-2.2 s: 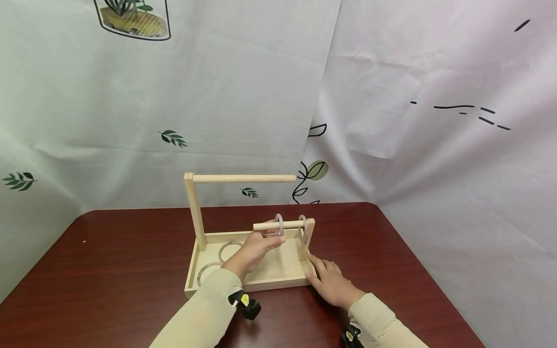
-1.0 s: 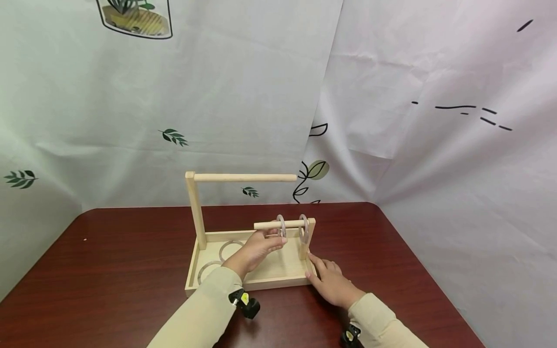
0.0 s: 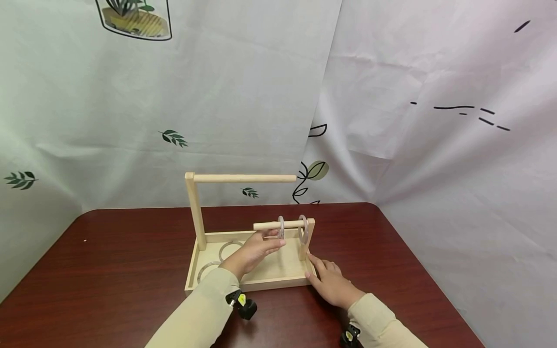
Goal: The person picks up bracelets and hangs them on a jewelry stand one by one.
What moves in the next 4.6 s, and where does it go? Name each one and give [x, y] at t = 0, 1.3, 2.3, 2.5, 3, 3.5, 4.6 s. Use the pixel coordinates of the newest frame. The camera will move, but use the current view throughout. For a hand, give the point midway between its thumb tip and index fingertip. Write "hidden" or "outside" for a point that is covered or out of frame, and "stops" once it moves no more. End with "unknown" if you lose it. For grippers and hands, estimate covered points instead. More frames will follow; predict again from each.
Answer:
left hand: [277, 238] [251, 235] [220, 245] [213, 247] [201, 255] [195, 260] [191, 275]
right hand: [304, 268] [304, 269] [306, 264] [305, 265] [295, 271] [286, 271] [251, 270]

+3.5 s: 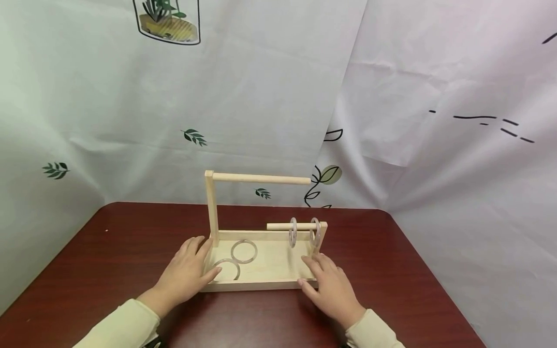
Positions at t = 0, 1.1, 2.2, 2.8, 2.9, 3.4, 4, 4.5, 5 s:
left hand: [210, 255] [205, 269] stops
right hand: [297, 272] [264, 268] [241, 253] [229, 247] [227, 247] [227, 248] [229, 252] [235, 257] [238, 258]

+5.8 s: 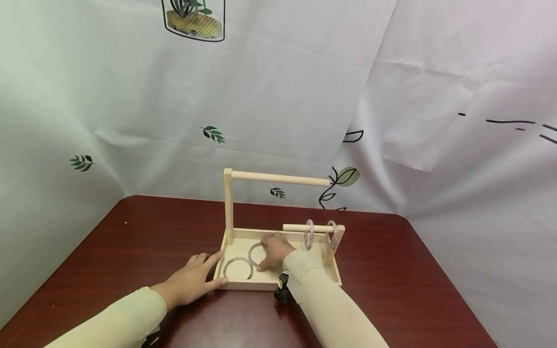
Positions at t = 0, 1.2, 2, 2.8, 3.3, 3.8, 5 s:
pale translucent bangle: [260, 254] [261, 255] [260, 252] [257, 247] [251, 244] [250, 241] [262, 227]
right hand: [254, 259] [255, 262] [257, 263] [248, 252] [241, 249] [241, 245] [252, 229]

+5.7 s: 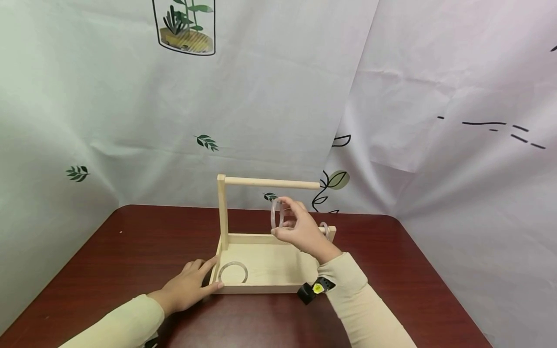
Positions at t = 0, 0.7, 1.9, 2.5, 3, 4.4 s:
pale translucent bangle: [278, 216] [298, 210] [318, 196] [317, 191] [312, 188] [303, 191]
right hand: [269, 216] [292, 208] [314, 195] [314, 189] [310, 186] [296, 190]

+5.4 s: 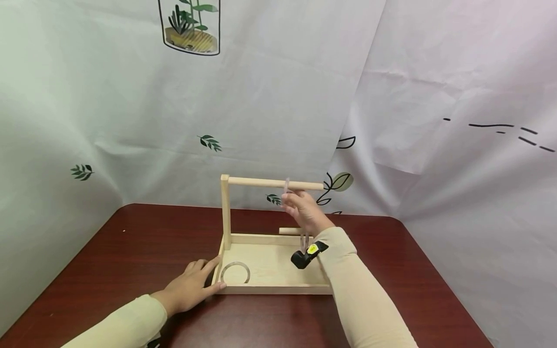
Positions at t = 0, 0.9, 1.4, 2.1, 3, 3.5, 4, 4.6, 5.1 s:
pale translucent bangle: [286, 190] [263, 192] [254, 191] [245, 190] stops
right hand: [280, 191] [257, 191] [247, 190] [237, 190] [238, 190] [237, 190] [238, 190] [240, 198] [242, 209]

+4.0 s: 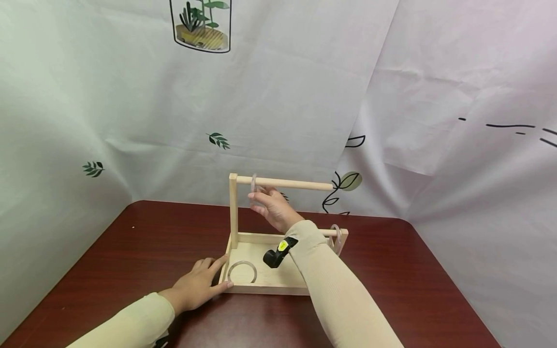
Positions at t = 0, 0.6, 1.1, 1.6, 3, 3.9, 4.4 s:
right hand: [247, 188] [249, 196] [251, 207] [244, 224] [237, 255] [235, 271] [235, 274]

